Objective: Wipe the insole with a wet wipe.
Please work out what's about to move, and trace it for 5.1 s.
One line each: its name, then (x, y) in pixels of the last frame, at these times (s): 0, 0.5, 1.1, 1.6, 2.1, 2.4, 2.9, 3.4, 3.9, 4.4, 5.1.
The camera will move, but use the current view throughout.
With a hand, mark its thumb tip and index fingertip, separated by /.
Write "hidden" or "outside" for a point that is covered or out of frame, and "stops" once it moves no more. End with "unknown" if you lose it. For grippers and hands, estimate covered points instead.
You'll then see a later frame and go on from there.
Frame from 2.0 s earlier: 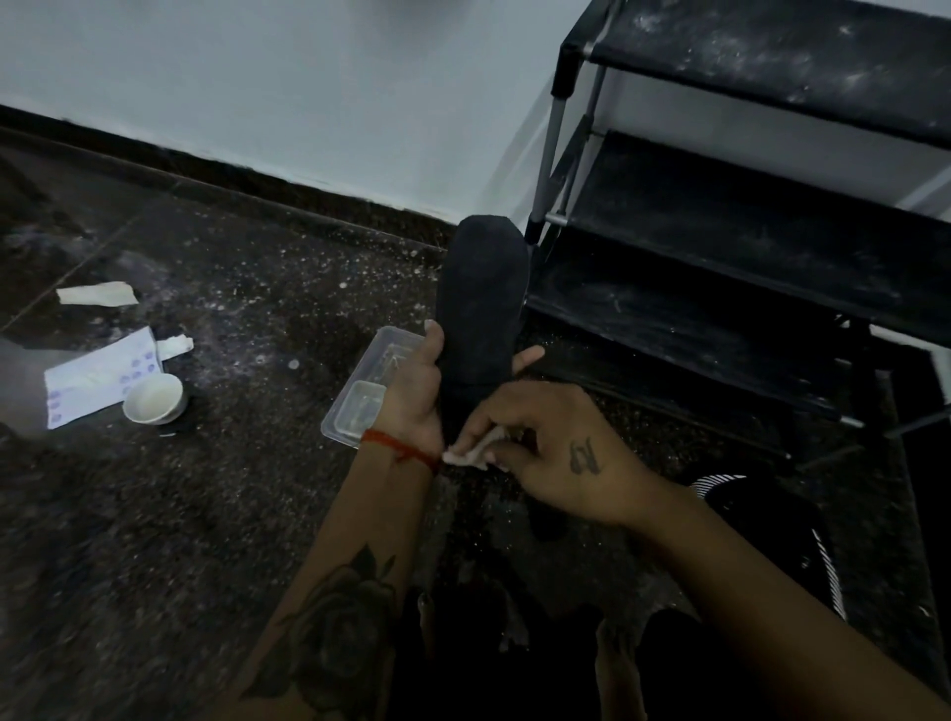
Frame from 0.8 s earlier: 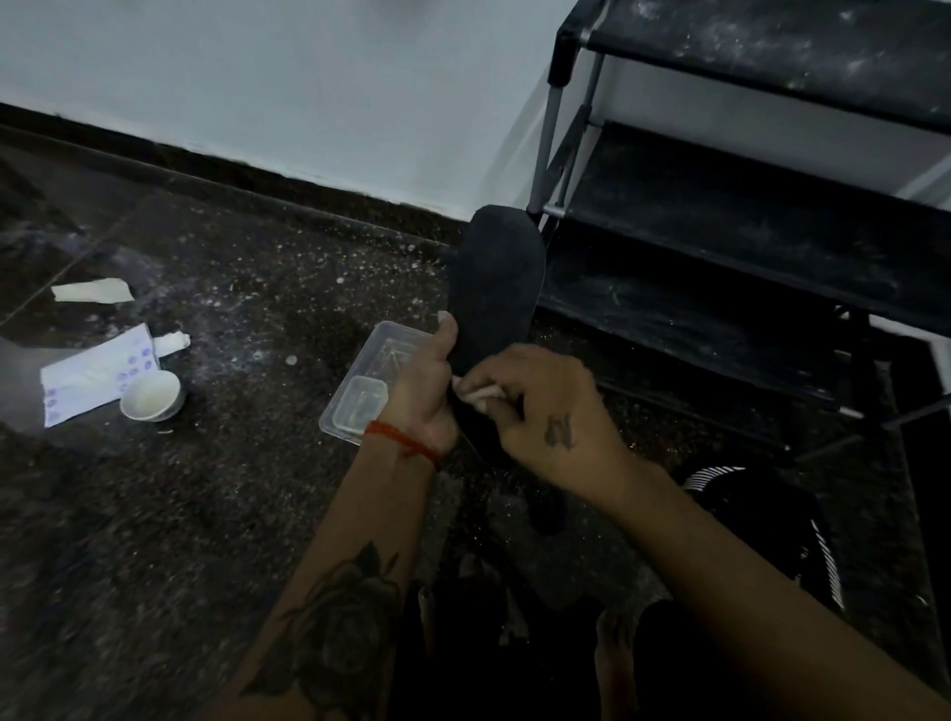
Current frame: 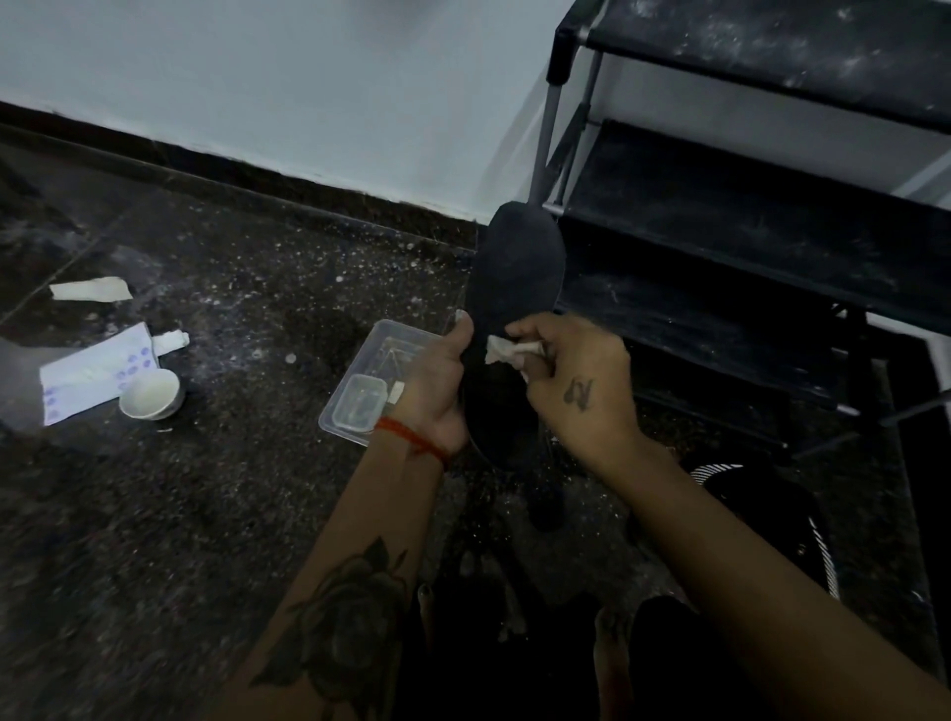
black shoe insole: (511, 333) (504, 335) (512, 343) (500, 416) (475, 445) (474, 460) (479, 447) stops
black shoe insole: (544, 491) (544, 491) (544, 491) (544, 491) (544, 491) (544, 491) (544, 491) (546, 418) (711, 415) (720, 574) (669, 439)
crumpled white wet wipe: (507, 351) (485, 371) (498, 375) (521, 393) (497, 468) (487, 490) (543, 456) (548, 460) (580, 398) (625, 453) (587, 355)
left hand: (471, 315)/(531, 343) (465, 312)/(514, 334) (473, 319)/(506, 317) (473, 403)/(489, 390) (466, 483)/(459, 474) (461, 497)/(452, 492) (503, 458)/(496, 451) (516, 454)/(529, 460) (524, 375)/(555, 393) (495, 348)/(592, 356) (550, 335)/(622, 344)
right hand: (525, 355)/(509, 335) (495, 376)/(475, 361) (504, 375)/(489, 364) (526, 393)/(520, 385) (497, 465)/(495, 465) (484, 487)/(485, 488) (532, 450)/(537, 456) (545, 457)/(546, 460) (586, 397)/(581, 394) (620, 457)/(617, 445) (601, 352)/(588, 338)

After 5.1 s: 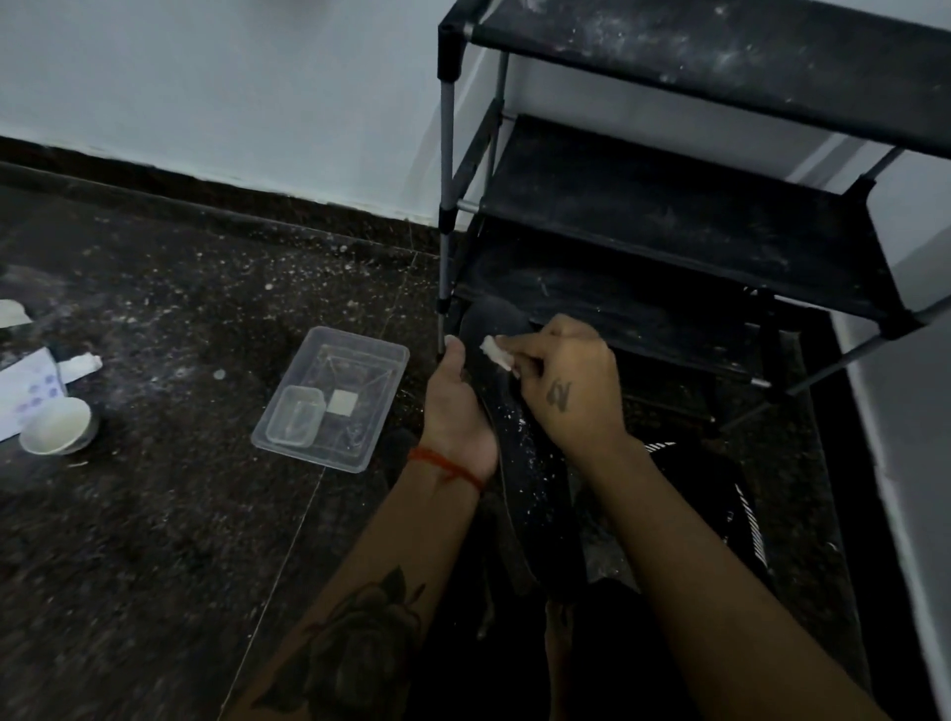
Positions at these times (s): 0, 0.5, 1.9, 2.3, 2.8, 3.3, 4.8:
crumpled white wet wipe: (498, 354) (496, 355) (476, 331) (524, 310) (532, 307) (530, 305) (503, 317)
left hand: (458, 336)/(530, 340) (468, 336)/(533, 346) (480, 336)/(534, 339) stops
right hand: (510, 350)/(498, 336) (511, 356)/(490, 336) (497, 343)/(478, 317) (536, 323)/(530, 293) (546, 321)/(535, 288) (546, 317)/(537, 286) (523, 331)/(507, 301)

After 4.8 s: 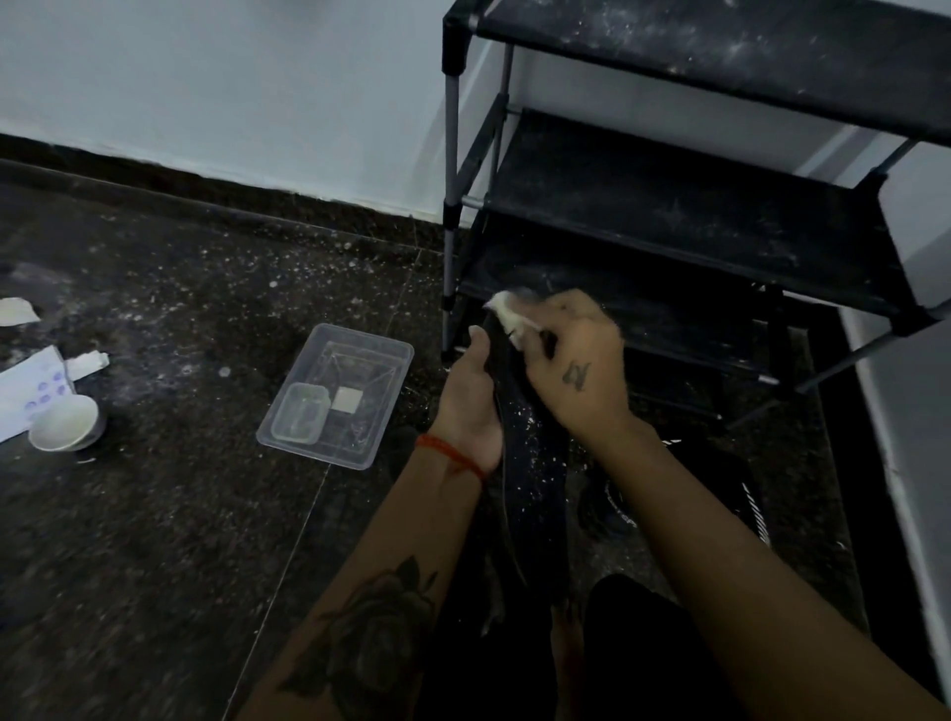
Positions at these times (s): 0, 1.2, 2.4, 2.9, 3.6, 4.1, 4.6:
black shoe insole: (533, 439) (530, 435) (537, 431) (535, 430) (532, 426) (534, 386) (534, 383)
crumpled white wet wipe: (508, 314) (501, 356) (564, 322) (565, 326) (546, 347) (524, 334) (563, 325)
left hand: (482, 328)/(548, 341) (465, 330)/(544, 355) (481, 328)/(544, 344) (473, 327)/(538, 341) (471, 327)/(537, 340) (488, 322)/(556, 342) (493, 323)/(566, 350)
right hand: (528, 328)/(512, 297) (511, 357)/(501, 351) (578, 326)/(567, 307) (579, 335)/(570, 316) (548, 342)/(542, 325) (534, 331)/(526, 320) (574, 325)/(566, 309)

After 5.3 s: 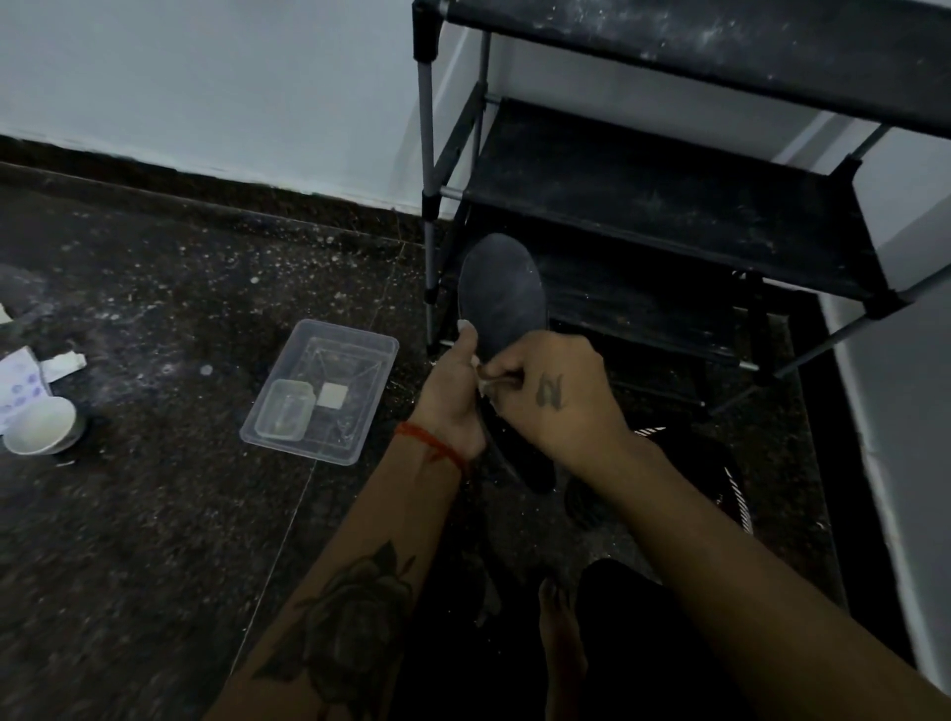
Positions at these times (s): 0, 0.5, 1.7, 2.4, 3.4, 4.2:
black shoe insole: (507, 363) (513, 362) (505, 343) (514, 337) (513, 330) (516, 323)
crumpled white wet wipe: (487, 379) (496, 381) (493, 404) (504, 383) (509, 387) (520, 417)
left hand: (473, 320)/(534, 346) (477, 319)/(542, 338) (477, 323)/(538, 347) (481, 319)/(540, 331) (491, 325)/(546, 338) (492, 330)/(533, 338)
right hand: (485, 368)/(477, 375) (500, 361)/(489, 360) (489, 399)/(479, 390) (504, 378)/(496, 375) (512, 375)/(499, 365) (520, 403)/(508, 403)

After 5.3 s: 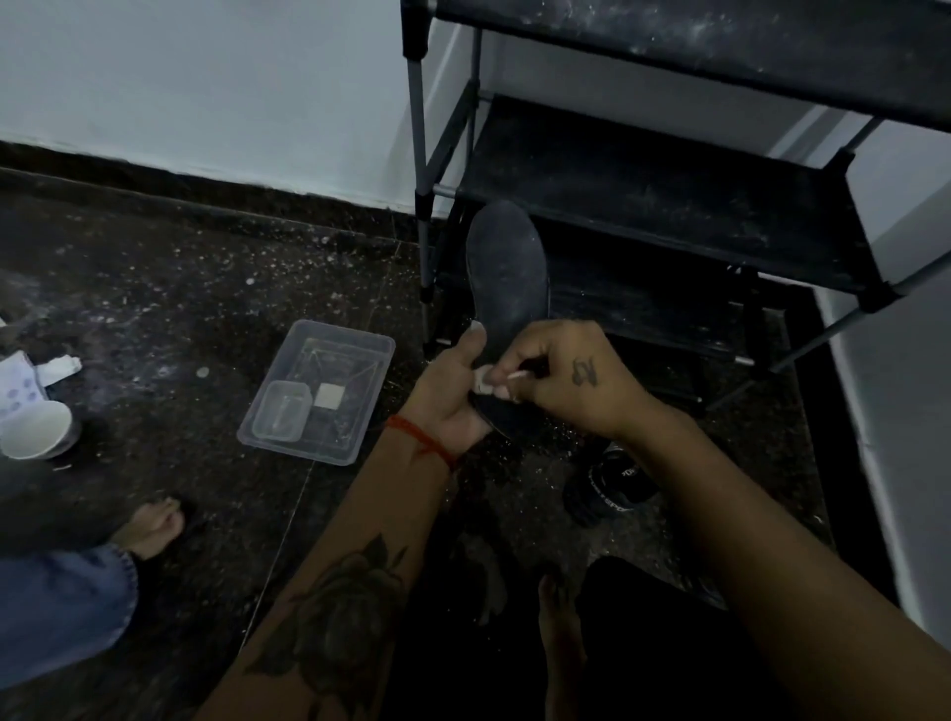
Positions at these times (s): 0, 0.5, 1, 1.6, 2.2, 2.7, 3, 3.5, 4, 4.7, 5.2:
black shoe insole: (511, 318) (514, 318) (513, 320) (513, 318) (508, 319) (507, 321) (504, 347) (506, 373) (513, 375) (503, 383) (509, 384)
crumpled white wet wipe: (492, 382) (508, 368) (519, 339) (527, 332) (533, 339) (528, 335) (525, 365) (497, 344) (505, 341) (488, 350) (499, 338)
left hand: (479, 326)/(536, 345) (486, 329)/(527, 334) (489, 328)/(526, 321) (490, 324)/(522, 316) (489, 327)/(507, 308) (489, 332)/(504, 311) (458, 306)/(520, 314) (456, 310)/(524, 321) (462, 311)/(531, 327) (460, 314)/(524, 329) (468, 316)/(528, 333)
right hand: (497, 390)/(486, 380) (525, 372)/(507, 367) (545, 349)/(524, 335) (546, 352)/(535, 327) (562, 337)/(535, 321) (538, 341)/(531, 326) (536, 365)/(523, 356) (512, 352)/(496, 341) (533, 343)/(510, 332) (500, 362)/(478, 342) (516, 343)/(491, 326)

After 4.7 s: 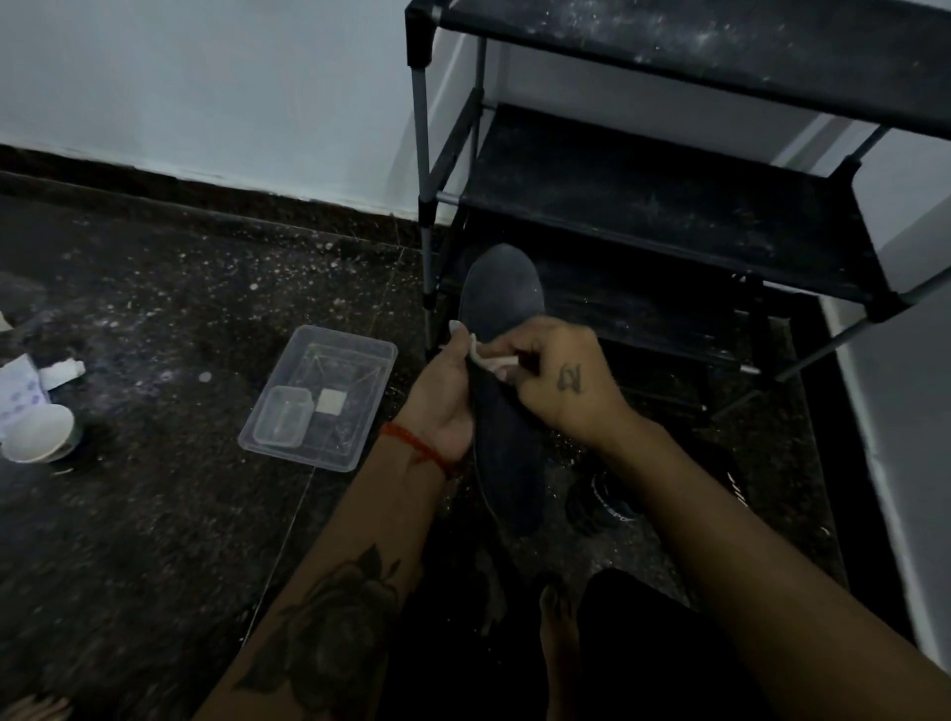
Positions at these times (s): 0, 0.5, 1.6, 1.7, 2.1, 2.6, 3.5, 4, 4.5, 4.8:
black shoe insole: (505, 391) (511, 393) (504, 419) (507, 424) (504, 427) (502, 435) (509, 443) (508, 439) stops
crumpled white wet wipe: (490, 358) (502, 346) (524, 353) (524, 356) (482, 352) (484, 355) (517, 310) (537, 308) (543, 292) (498, 343)
left hand: (462, 321)/(527, 337) (471, 323)/(531, 341) (463, 304)/(544, 333) (461, 304)/(543, 334) (446, 311)/(528, 335) (457, 315)/(527, 333) (476, 312)/(549, 340) (478, 310)/(550, 341) (481, 311)/(553, 343) (473, 309)/(547, 339)
right hand: (502, 370)/(480, 350) (518, 351)/(493, 334) (536, 356)/(524, 344) (536, 353)/(524, 340) (497, 362)/(478, 345) (489, 367)/(471, 345) (525, 318)/(514, 298) (547, 312)/(534, 294) (560, 302)/(546, 277) (519, 347)/(492, 328)

